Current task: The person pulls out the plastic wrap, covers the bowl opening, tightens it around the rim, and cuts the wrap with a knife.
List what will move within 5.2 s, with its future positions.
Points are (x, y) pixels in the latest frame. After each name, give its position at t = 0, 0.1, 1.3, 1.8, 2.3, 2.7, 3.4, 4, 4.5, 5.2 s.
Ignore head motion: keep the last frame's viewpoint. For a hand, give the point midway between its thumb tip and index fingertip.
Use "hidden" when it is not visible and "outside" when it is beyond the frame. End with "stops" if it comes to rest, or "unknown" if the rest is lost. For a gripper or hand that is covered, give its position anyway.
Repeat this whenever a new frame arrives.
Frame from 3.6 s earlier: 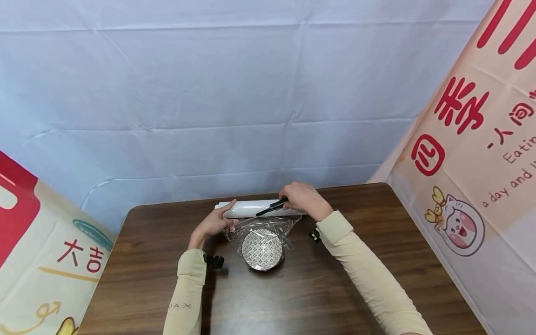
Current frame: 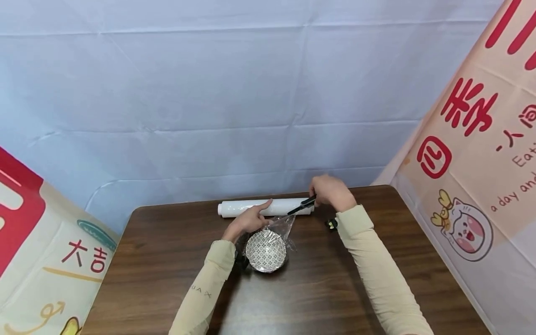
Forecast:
white and black utility knife: (307, 202) (303, 204) (320, 203) (338, 196) (346, 201) (346, 209) (337, 224) (336, 225) (337, 230) (346, 241)
left hand: (280, 210) (279, 209) (279, 209) (279, 209) (275, 206) (255, 211) (256, 264) (269, 264) stops
right hand: (318, 204) (318, 205) (334, 203) (351, 196) (355, 202) (350, 210) (343, 222) (339, 223) (343, 228) (353, 238)

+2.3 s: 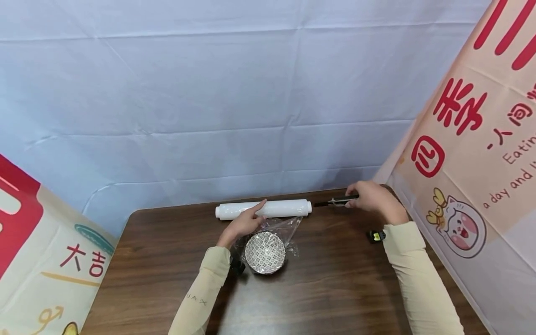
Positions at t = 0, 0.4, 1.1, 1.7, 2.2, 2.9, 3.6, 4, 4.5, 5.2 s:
white and black utility knife: (343, 201) (343, 209) (335, 224) (333, 225) (335, 230) (344, 241) (349, 245) (347, 246) (348, 246) (353, 245)
left hand: (273, 207) (253, 213) (254, 266) (268, 266) stops
right hand: (351, 202) (347, 210) (340, 222) (337, 223) (341, 228) (350, 238) (356, 244) (354, 246) stops

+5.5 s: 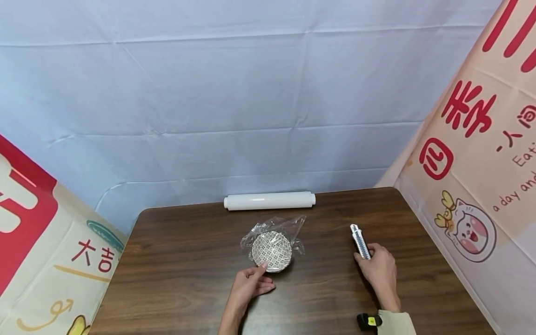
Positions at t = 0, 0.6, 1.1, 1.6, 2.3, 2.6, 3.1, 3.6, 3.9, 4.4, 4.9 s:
left hand: (274, 266) (272, 266) (245, 265) (245, 239) (259, 222) (260, 222) (256, 221) (257, 225) (256, 225) (247, 219) (254, 217)
right hand: (367, 251) (369, 250) (362, 230) (323, 228) (285, 215) (280, 217) (282, 211) stops

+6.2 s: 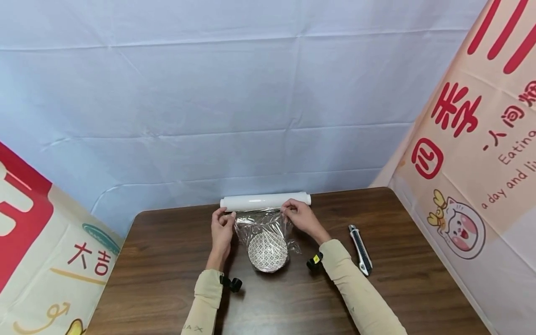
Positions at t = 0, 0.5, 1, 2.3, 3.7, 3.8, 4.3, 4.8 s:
left hand: (238, 210) (243, 216) (246, 216) (255, 225) (259, 233) (260, 232) (259, 232) (254, 219)
right hand: (287, 210) (286, 206) (288, 204) (286, 217) (289, 223) (279, 228) (269, 237) (274, 235)

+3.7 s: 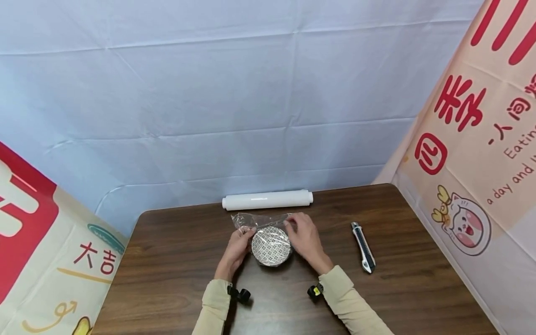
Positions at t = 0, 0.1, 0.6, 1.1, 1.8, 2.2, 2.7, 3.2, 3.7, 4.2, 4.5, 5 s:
clear plastic wrap sheet: (267, 231) (267, 232) (266, 234) (268, 235) (270, 238) (270, 238) (271, 241) stops
left hand: (261, 231) (262, 230) (260, 230) (256, 218) (269, 229) (269, 229) (265, 238) (265, 236) (263, 239) (262, 241) (257, 232) (246, 248)
right hand: (291, 221) (281, 226) (271, 235) (275, 233) (278, 235) (279, 231) (282, 236) (282, 234) (286, 238) (287, 243) (295, 233) (313, 250)

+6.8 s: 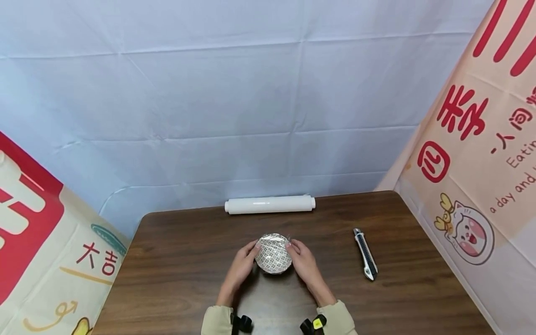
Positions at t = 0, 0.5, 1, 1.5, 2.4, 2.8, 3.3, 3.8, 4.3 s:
right hand: (294, 240) (289, 237) (289, 233) (287, 230) (286, 240) (291, 233) (290, 232) (289, 234) (291, 237)

